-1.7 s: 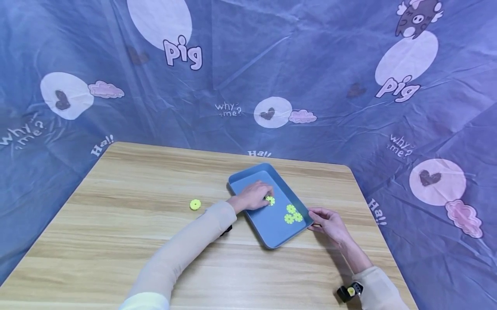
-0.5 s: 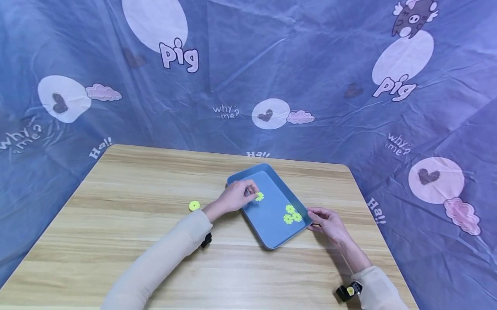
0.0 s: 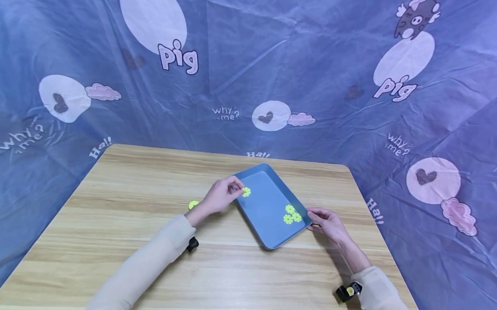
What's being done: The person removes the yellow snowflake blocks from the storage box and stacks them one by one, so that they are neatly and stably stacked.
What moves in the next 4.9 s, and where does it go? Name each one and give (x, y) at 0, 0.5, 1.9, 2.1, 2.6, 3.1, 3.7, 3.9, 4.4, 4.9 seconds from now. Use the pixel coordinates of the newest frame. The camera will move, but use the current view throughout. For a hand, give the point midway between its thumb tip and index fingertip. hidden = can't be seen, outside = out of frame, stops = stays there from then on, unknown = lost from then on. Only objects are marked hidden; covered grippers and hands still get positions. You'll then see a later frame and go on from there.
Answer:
yellow snowflake block: (246, 192) (225, 192) (194, 205) (194, 203) (194, 204) (195, 208) (196, 211) stops
left hand: (248, 192) (226, 192) (193, 204) (194, 203) (195, 203) (195, 207) (196, 211) (196, 210) (206, 204) (236, 210)

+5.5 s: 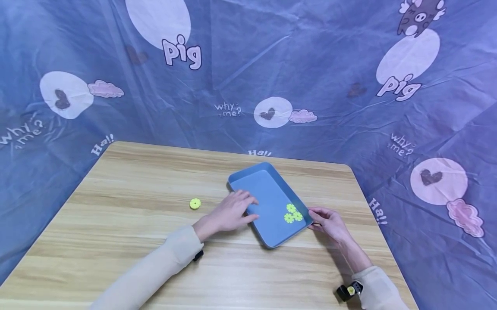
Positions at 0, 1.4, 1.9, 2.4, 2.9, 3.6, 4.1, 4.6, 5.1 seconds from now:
yellow snowflake block: (289, 218) (289, 218) (289, 218) (289, 219) (284, 219) (281, 220) (277, 214) (270, 207) (262, 202)
left hand: (263, 213) (294, 220) (296, 221) (297, 222) (292, 223) (286, 221) (280, 216) (274, 209) (264, 203)

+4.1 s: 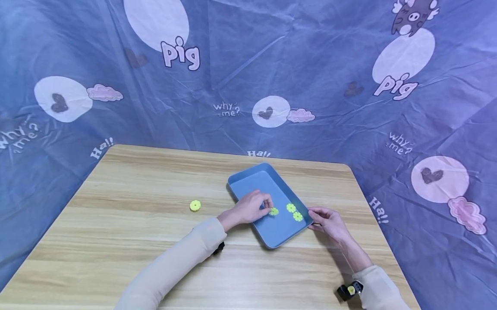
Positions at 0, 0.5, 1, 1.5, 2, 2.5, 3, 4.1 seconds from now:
yellow snowflake block: (274, 211) (267, 205) (259, 199) (241, 194) (215, 193) (196, 197) (195, 201) (195, 203)
left hand: (276, 213) (270, 206) (260, 199) (241, 195) (214, 194) (195, 198) (193, 203) (193, 204)

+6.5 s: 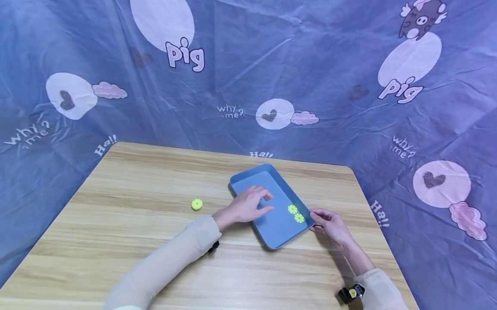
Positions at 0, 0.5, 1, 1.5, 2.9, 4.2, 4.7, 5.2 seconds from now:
yellow snowflake block: (293, 209) (293, 209) (293, 209) (293, 210) (285, 205) (268, 202) (254, 199) (230, 196)
left hand: (278, 205) (290, 210) (296, 210) (297, 211) (291, 206) (271, 203) (255, 200) (230, 199)

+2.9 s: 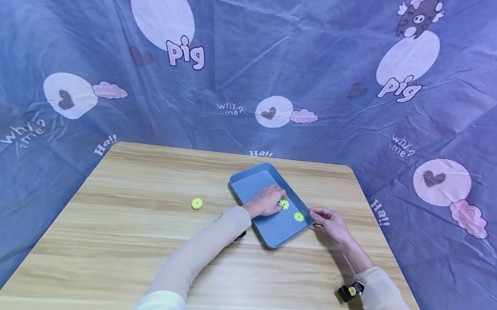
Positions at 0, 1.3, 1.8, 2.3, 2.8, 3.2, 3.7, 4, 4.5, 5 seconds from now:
yellow snowflake block: (284, 204) (267, 201) (253, 198) (229, 195) (206, 198) (200, 198) (198, 200) (197, 198) (197, 200) (197, 205)
left hand: (290, 205) (269, 201) (254, 199) (229, 197) (205, 199) (199, 200) (197, 202) (196, 200) (194, 200) (201, 201)

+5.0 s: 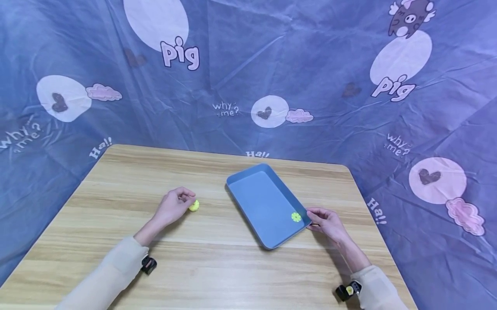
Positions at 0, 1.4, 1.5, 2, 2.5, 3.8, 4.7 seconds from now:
yellow snowflake block: (296, 217) (296, 217) (296, 217) (296, 217) (296, 217) (295, 219) (284, 219)
left hand: (197, 200) (278, 215) (280, 217) (292, 220) (300, 221) (301, 222) (290, 223)

